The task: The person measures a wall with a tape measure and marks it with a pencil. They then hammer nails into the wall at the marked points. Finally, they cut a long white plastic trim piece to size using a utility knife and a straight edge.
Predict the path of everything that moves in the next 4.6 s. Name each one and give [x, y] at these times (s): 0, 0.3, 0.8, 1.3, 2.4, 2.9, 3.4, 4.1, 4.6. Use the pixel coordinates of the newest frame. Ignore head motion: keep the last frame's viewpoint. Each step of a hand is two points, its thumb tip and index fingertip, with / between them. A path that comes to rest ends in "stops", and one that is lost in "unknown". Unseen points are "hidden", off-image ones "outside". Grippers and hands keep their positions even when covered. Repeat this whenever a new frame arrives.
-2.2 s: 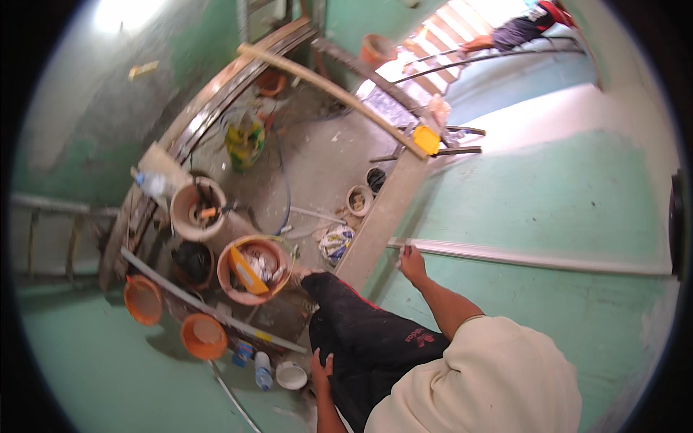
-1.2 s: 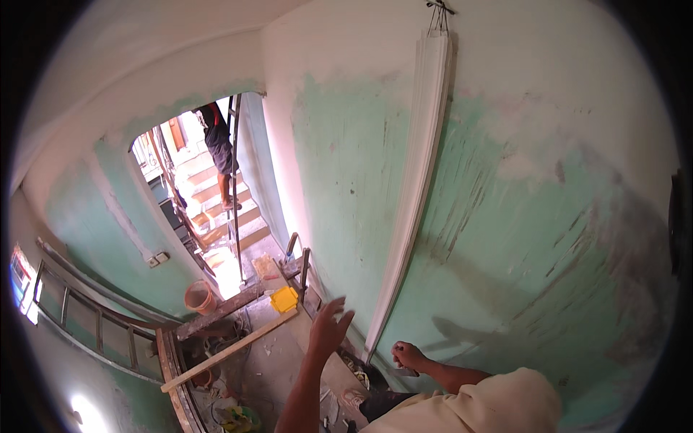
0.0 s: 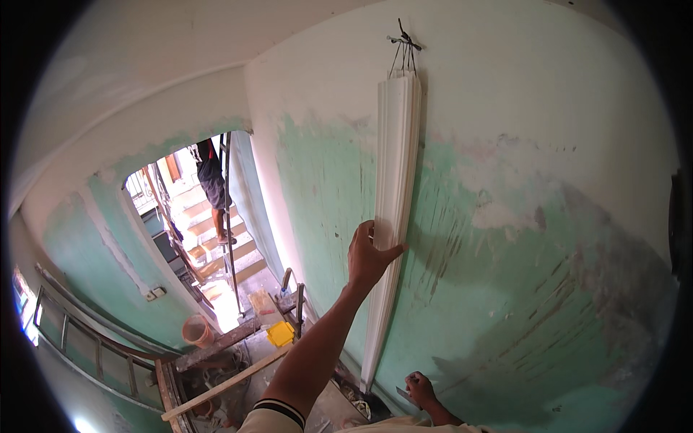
long white trim molding: [391, 211] [388, 204] [358, 200] [347, 244] [292, 303] [261, 300] [279, 301] [243, 316] [234, 336]
metal try square with red handle: [407, 396] [404, 392] [385, 361] [355, 340] [304, 325] [261, 324] [243, 328] [212, 337] [211, 354]
left hand: [402, 247]/[373, 226] [401, 241]/[371, 220] [379, 238]/[344, 215] [353, 273]/[315, 253] unknown
right hand: [406, 380]/[406, 382] [403, 378]/[405, 379] [379, 365]/[385, 359] [340, 344]/[352, 335] [295, 334]/[286, 319] [266, 333]/[265, 319] [243, 333]/[242, 300] [204, 335]/[208, 305] [204, 347]/[196, 322]

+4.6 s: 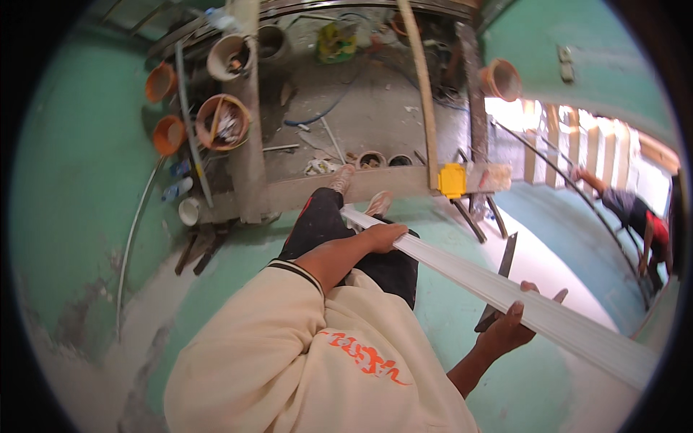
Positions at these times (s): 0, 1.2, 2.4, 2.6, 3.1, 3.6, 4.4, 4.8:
long white trim molding: [498, 290] [472, 212] [416, 202] [406, 196] [368, 191] [380, 156] [405, 139] [409, 129]
metal try square with red handle: [504, 271] [505, 262] [534, 234] [527, 226] [464, 211] [419, 149] [442, 133] [428, 143]
left hand: [395, 247]/[404, 235] [400, 248]/[400, 238] [395, 261]/[392, 244] [381, 253]/[379, 239] [332, 226]/[334, 213] [322, 164]/[322, 155] [354, 146]/[354, 134] [361, 144]/[362, 133]
right hand: [519, 300]/[561, 294] [547, 247]/[540, 245] [593, 212]/[573, 218] [596, 216]/[573, 217] [517, 176]/[498, 183] [439, 122]/[432, 126] [427, 124]/[427, 127] [437, 126]/[434, 130]

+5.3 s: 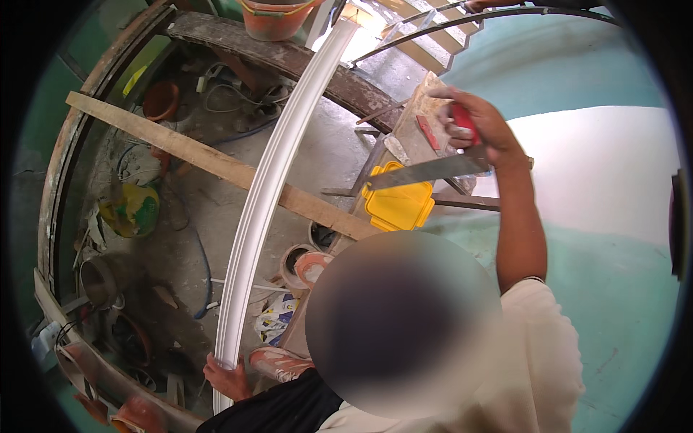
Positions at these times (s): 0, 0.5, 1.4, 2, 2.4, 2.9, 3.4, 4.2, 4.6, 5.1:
metal try square with red handle: [439, 168] [279, 249] [198, 265] [189, 265] [187, 257] [181, 288] [164, 424] [65, 266] [334, 18] [424, 41]
yellow plastic box: [398, 199] [398, 199] [394, 194] [383, 96] [355, 88] [349, 86] stops
plaster-covered putty knife: [396, 149] [396, 149] [396, 149] [396, 149] [404, 155] [414, 164] [564, 176] [470, 104] [440, 104] [443, 92]
left hand: [240, 361]/[209, 355] [201, 350]/[159, 311] [203, 302]/[196, 315] [200, 299]/[195, 312] [198, 291]/[193, 303] [196, 323]/[190, 329] outside/[182, 423] [101, 301]/[117, 293] [342, 38]/[337, 47] [426, 39]/[416, 44]
right hand: [453, 92]/[432, 98] [311, 116]/[281, 146] [431, 188]/[440, 180] [405, 115]/[406, 117] [373, 101]/[372, 105] [418, 190]/[431, 179] [548, 241]/[551, 234] [471, 119]/[481, 104] [450, 113]/[454, 102] [436, 53]/[421, 44]

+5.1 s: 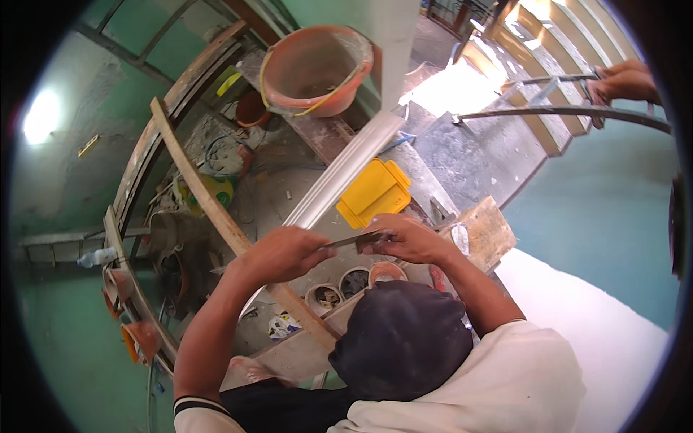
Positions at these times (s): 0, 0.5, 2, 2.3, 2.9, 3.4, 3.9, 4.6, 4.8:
long white trim molding: [295, 224] [289, 240] [305, 267] [340, 241] [352, 229] [298, 257] [287, 264] stops
metal try square with red handle: [355, 239] [373, 169] [380, 173] [385, 172] [381, 168] [373, 166] [363, 166] [370, 167] [376, 167]
left hand: [331, 256]/[325, 254] [292, 191]/[288, 185] [330, 226]/[321, 235] [388, 177]/[383, 180] [389, 173]/[383, 172] [385, 176]/[380, 173] [382, 180]/[373, 176] [385, 182]/[374, 179] [389, 178]/[381, 176]
right hand: [373, 255]/[361, 234] [399, 206]/[396, 205] [398, 207]/[395, 208] [399, 205]/[395, 206] [396, 200]/[393, 204] [393, 203]/[390, 206] [388, 208]/[386, 210] [483, 182]/[477, 185] unknown

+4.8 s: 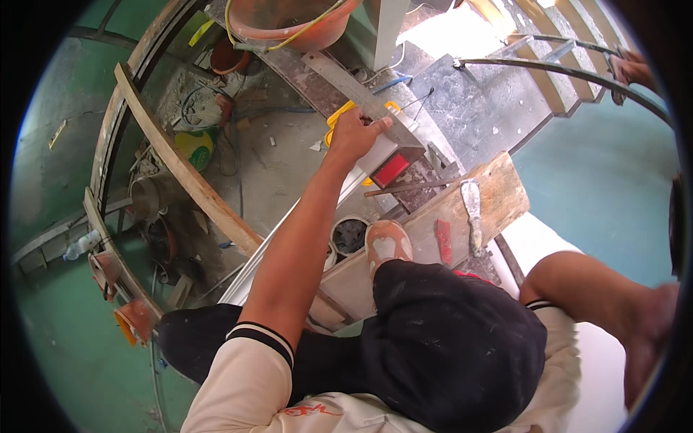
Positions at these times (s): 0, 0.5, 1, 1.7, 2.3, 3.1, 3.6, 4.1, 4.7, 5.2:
metal try square with red handle: [374, 108] [370, 107] [391, 107] [344, 98] [370, 154] [359, 101] [392, 106] [394, 104] [369, 106] [362, 115]
thin hacksaw blade: [409, 187] [409, 187] [409, 187] [409, 187] [397, 208] [379, 238] [437, 137] [434, 122] [441, 93] [413, 116]
left hand: [392, 123]/[380, 119] [386, 123]/[377, 117] [403, 115]/[389, 114] [377, 129]/[367, 123] [388, 174]/[368, 165] [389, 129]/[377, 124] [404, 123]/[399, 111] [401, 116]/[394, 106] [389, 123]/[383, 113] [384, 132]/[374, 127]

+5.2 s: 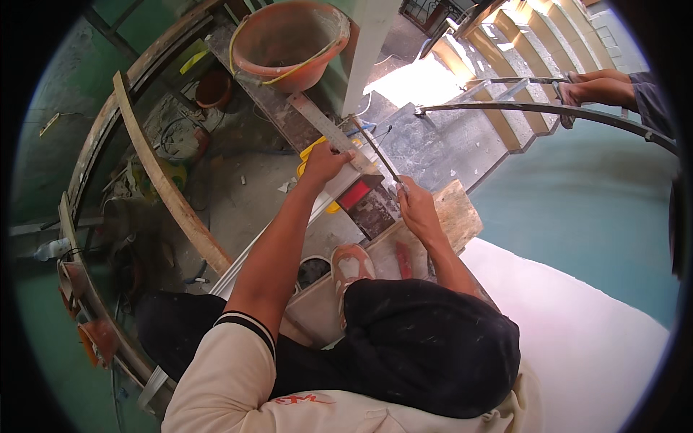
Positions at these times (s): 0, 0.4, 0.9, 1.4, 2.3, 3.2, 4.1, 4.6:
metal try square with red handle: [338, 141] [345, 137] [343, 138] [344, 139] [356, 148] [360, 141] [356, 132] [362, 140]
thin hacksaw blade: [378, 152] [375, 156] [375, 159] [377, 161] [393, 177] [384, 151] [395, 160] [396, 165]
left hand: [354, 155]/[346, 153] [361, 152]/[351, 151] [360, 152]/[350, 151] [360, 152]/[351, 152] [365, 155]/[357, 153] [368, 143]/[359, 144] [365, 144]/[357, 142] [370, 149]/[362, 147]
right hand: [400, 189]/[400, 179] [400, 190]/[398, 176] [401, 191]/[396, 176] [403, 192]/[396, 177] [411, 201]/[407, 187] [410, 184]/[404, 167] [416, 189]/[410, 172] [418, 193]/[410, 177]

